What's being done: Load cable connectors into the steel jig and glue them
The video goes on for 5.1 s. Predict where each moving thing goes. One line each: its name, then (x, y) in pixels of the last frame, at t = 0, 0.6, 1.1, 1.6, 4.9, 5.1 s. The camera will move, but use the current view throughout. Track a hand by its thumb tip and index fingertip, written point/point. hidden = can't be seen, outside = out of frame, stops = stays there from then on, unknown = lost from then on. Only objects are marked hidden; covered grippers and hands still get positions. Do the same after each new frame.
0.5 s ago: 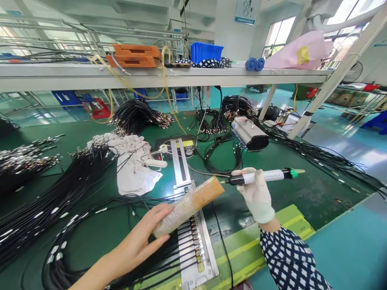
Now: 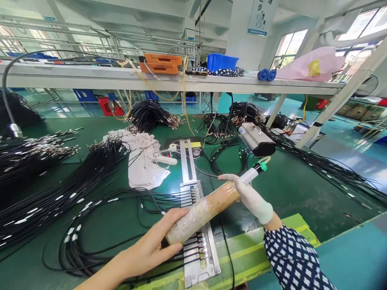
glue syringe with green cap: (250, 175) (236, 147) (227, 147) stops
tan taped tube holder: (203, 212) (231, 179) (231, 166) stops
hinged steel jig: (198, 238) (198, 238) (191, 214) (178, 219) (307, 161) (290, 145)
looped black cable bundle: (112, 226) (112, 226) (112, 226) (112, 226) (271, 195) (268, 196)
left hand: (176, 243)/(184, 212) (190, 212)/(191, 193) (185, 205)/(182, 190) (186, 204)/(182, 190) (199, 179)/(194, 185) (200, 177)/(195, 184)
right hand: (236, 178)/(222, 178) (225, 176)/(227, 172) (191, 143)/(191, 139) (183, 127)/(185, 127) (311, 159)/(320, 165) (280, 134)/(283, 137)

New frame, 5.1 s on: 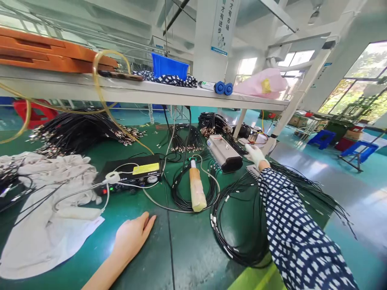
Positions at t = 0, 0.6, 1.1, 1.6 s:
silver UV curing lamp: (224, 152) (231, 148) (273, 176) (273, 178)
right hand: (245, 147)/(248, 148) (238, 142)/(241, 139) (280, 160)/(280, 161) (282, 168)/(285, 164)

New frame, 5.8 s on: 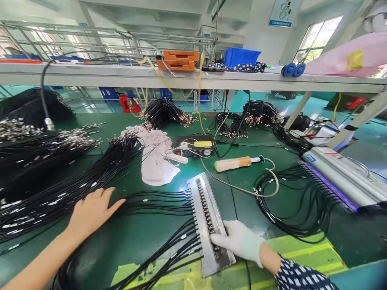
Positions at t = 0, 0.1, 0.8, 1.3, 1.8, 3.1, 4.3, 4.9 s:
glue syringe with green cap: (255, 160) (255, 160) (251, 154) (223, 136) stops
tan taped tube holder: (233, 164) (233, 164) (227, 159) (226, 152) stops
looped black cable bundle: (130, 238) (137, 235) (124, 232) (124, 232) (124, 232) (124, 232) (124, 246) (121, 242)
left hand: (124, 195)/(118, 191) (148, 195)/(144, 188) (180, 191)/(177, 183) (180, 190)/(178, 182) (183, 188)/(187, 180) (190, 187)/(192, 184) (166, 194)/(158, 201) (167, 262)/(166, 253)
right hand: (209, 238)/(211, 237) (210, 238)/(222, 239) (232, 153)/(244, 151) (224, 150)/(223, 138) (213, 282)/(219, 258) (206, 150)/(206, 149) (216, 192)/(216, 178) (215, 192)/(213, 183)

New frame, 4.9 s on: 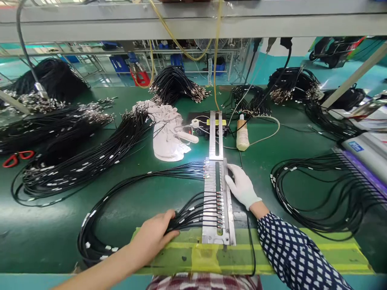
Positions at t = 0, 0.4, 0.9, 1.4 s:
looped black cable bundle: (136, 209) (135, 216) (134, 193) (134, 190)
left hand: (176, 231)/(176, 223) (185, 228)/(174, 231) (173, 198)/(164, 204) (171, 195)/(158, 199)

